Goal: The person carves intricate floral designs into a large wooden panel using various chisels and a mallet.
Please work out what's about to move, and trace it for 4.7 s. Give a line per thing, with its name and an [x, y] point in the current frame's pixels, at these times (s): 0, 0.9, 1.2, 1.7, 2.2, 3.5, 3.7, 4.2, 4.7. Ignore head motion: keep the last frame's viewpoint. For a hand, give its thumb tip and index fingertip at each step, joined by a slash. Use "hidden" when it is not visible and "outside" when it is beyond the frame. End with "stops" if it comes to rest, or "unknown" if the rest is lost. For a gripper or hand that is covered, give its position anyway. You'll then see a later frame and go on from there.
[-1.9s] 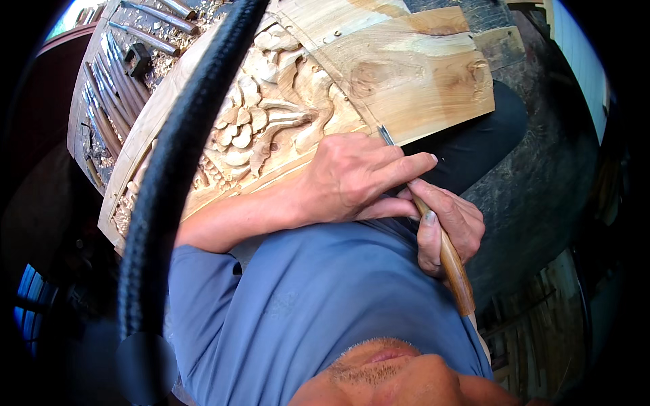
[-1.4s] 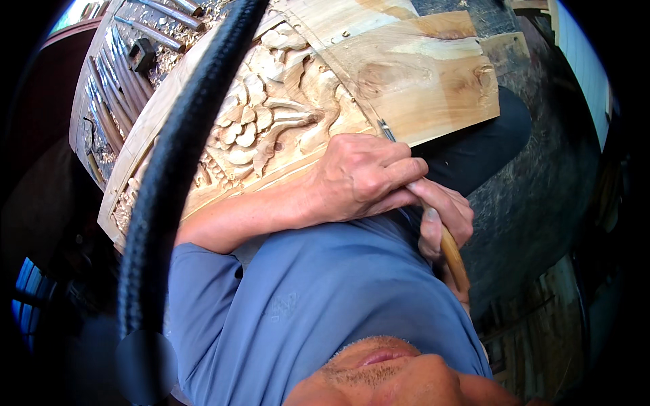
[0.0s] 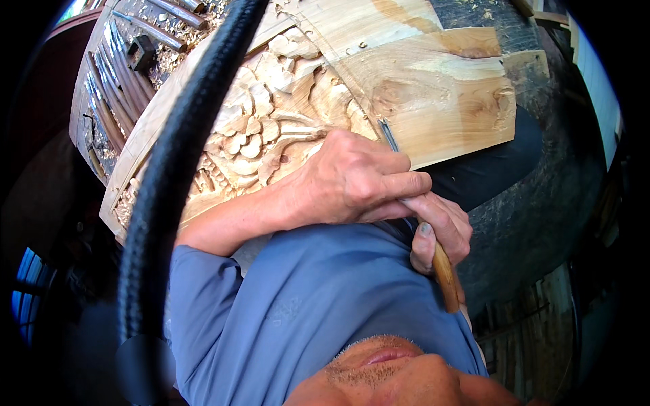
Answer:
wooden-handled carving chisel: [427, 213] [428, 214] [424, 214] [423, 207] [424, 206] [432, 195] [428, 207] [434, 208] [432, 213]
left hand: [410, 207]/[422, 183] [412, 206]/[423, 182] [412, 207]/[421, 182] [412, 199]/[418, 180] [408, 191]/[419, 173] [410, 181]/[419, 157] [412, 193]/[419, 176] [422, 217]/[454, 194] [438, 263]/[436, 205]
right hand: [420, 220]/[409, 193] [421, 220]/[410, 199] [416, 218]/[406, 198] [417, 218]/[406, 195] [415, 201]/[403, 189] [464, 330]/[478, 244] [458, 222]/[467, 199] [440, 238]/[447, 194] [423, 260]/[436, 210]

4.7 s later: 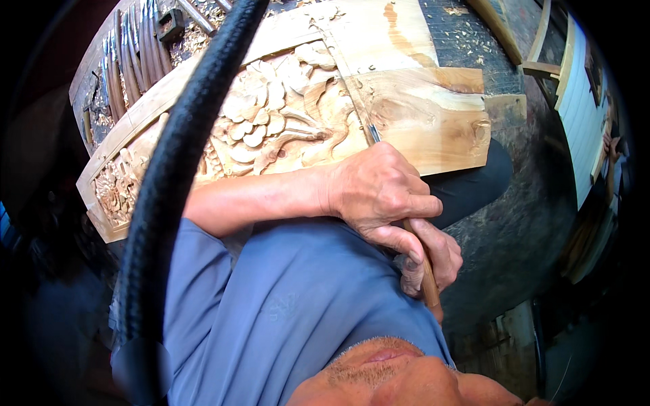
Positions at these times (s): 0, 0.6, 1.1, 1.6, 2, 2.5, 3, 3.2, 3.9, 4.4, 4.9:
wooden-handled carving chisel: [409, 217] [405, 214] [401, 212] [420, 221] [493, 147] [335, 37] [351, 49] [355, 49] [346, 51] [353, 61] [465, 60]
left hand: [412, 263]/[413, 213] [406, 271]/[398, 213] [404, 270]/[394, 212] [406, 272]/[426, 215] [421, 147]/[431, 96] [346, 64]/[338, 50] [353, 69]/[351, 65] [363, 67]/[360, 61] [347, 55]/[345, 39] [345, 67]/[352, 57] [344, 68]/[347, 52]
right hand: [399, 256]/[413, 216] [405, 254]/[396, 221] [405, 248]/[393, 222] [412, 240]/[436, 223] [536, 168]/[528, 117] outside outside outside outside outside unknown

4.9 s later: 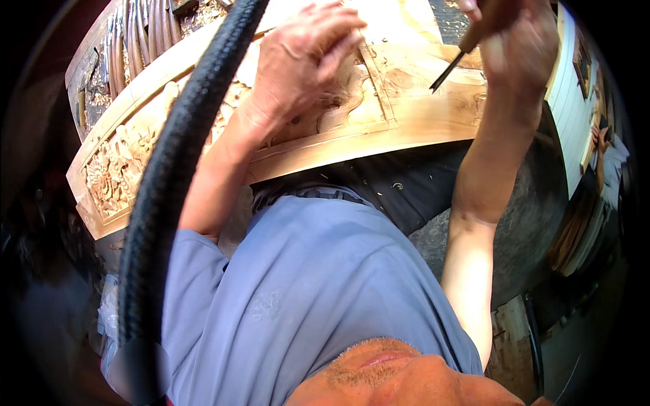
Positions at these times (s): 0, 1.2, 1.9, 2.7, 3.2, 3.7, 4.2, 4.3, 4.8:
wooden-handled carving chisel: [473, 37] [436, 210] [462, 158] [480, 144] [479, 146] [479, 145] [477, 144] [476, 143] [462, 140]
left hand: [362, 42]/[364, 28] [409, 194]/[438, 173] [465, 170]/[497, 143] [468, 172]/[503, 136] [469, 173]/[500, 129] [473, 174]/[503, 129] [474, 188]/[503, 127] [475, 187]/[503, 125] [471, 169]/[493, 114]

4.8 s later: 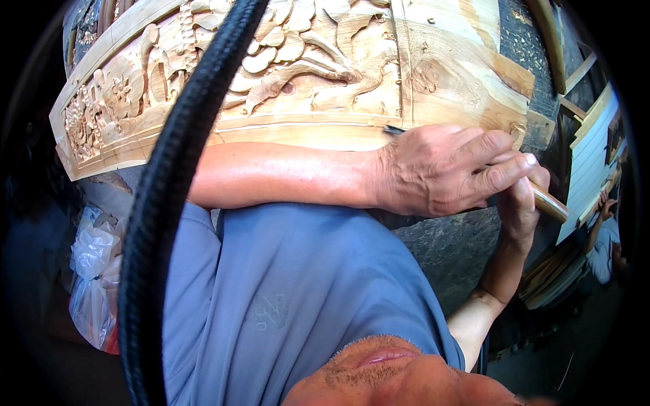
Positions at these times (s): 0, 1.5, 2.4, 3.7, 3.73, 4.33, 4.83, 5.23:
wooden-handled carving chisel: [481, 166] [492, 176] [484, 171] [481, 174] [483, 175] [490, 172] [481, 166] [471, 161]
left hand: [481, 202]/[532, 161] [474, 220]/[540, 194] [483, 211]/[541, 179] [494, 192]/[539, 184] [494, 192]/[540, 187] [491, 212]/[544, 179] [501, 186]/[538, 166] [489, 182]/[533, 164]
right hand: [519, 179]/[501, 159] [524, 187]/[498, 168] [520, 190]/[501, 160] [513, 196]/[508, 163] [515, 199]/[510, 164] [521, 188]/[521, 163] [515, 177]/[510, 159] [501, 170]/[499, 152]

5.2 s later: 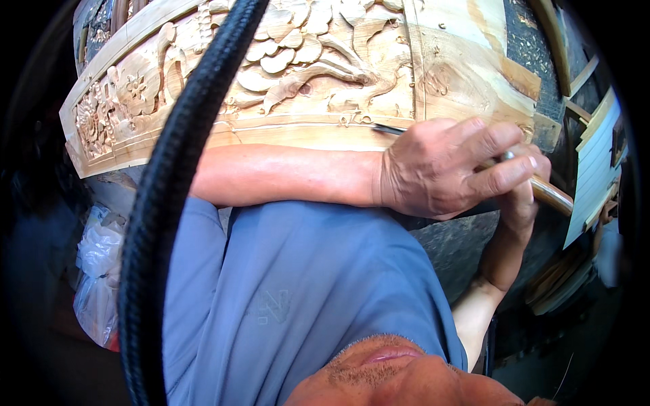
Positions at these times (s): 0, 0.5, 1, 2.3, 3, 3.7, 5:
wooden-handled carving chisel: [479, 160] [483, 163] [480, 166] [449, 162] [456, 160] [462, 159] [462, 212]
left hand: [496, 181]/[537, 161] [495, 201]/[544, 165] [498, 197]/[537, 162] [466, 205]/[510, 157] [461, 188]/[513, 157] [466, 189]/[515, 155] [385, 195]/[414, 186]
right hand: [508, 169]/[506, 152] [522, 169]/[513, 153] [516, 174]/[512, 154] [487, 172]/[467, 153] [492, 161]/[465, 152] [499, 170]/[487, 147] [492, 232]/[479, 193]

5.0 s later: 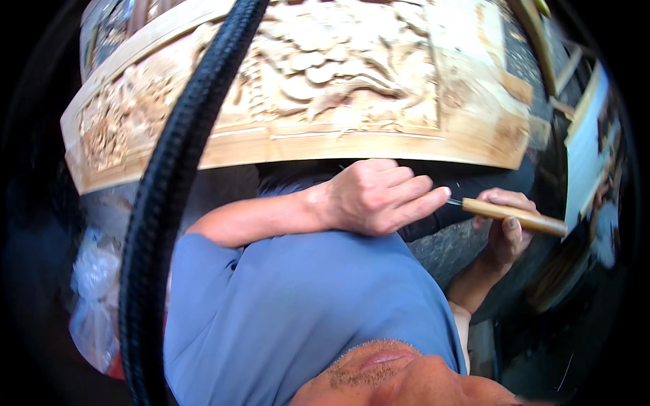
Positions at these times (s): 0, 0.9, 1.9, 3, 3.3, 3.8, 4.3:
wooden-handled carving chisel: [481, 208] [319, 162] [325, 159] [325, 155] [325, 154] [332, 151] [327, 156]
left hand: [412, 200]/[440, 189] [309, 231]/[367, 140] [326, 210]/[375, 129] [325, 205]/[370, 127] [326, 204]/[370, 127] [304, 233]/[352, 151] [299, 237]/[348, 158]
right hand: [509, 222]/[492, 192] [288, 183]/[306, 135] [279, 150]/[315, 147] [289, 136]/[327, 150] [288, 135]/[321, 145] [298, 126]/[323, 134] [289, 133]/[326, 146]

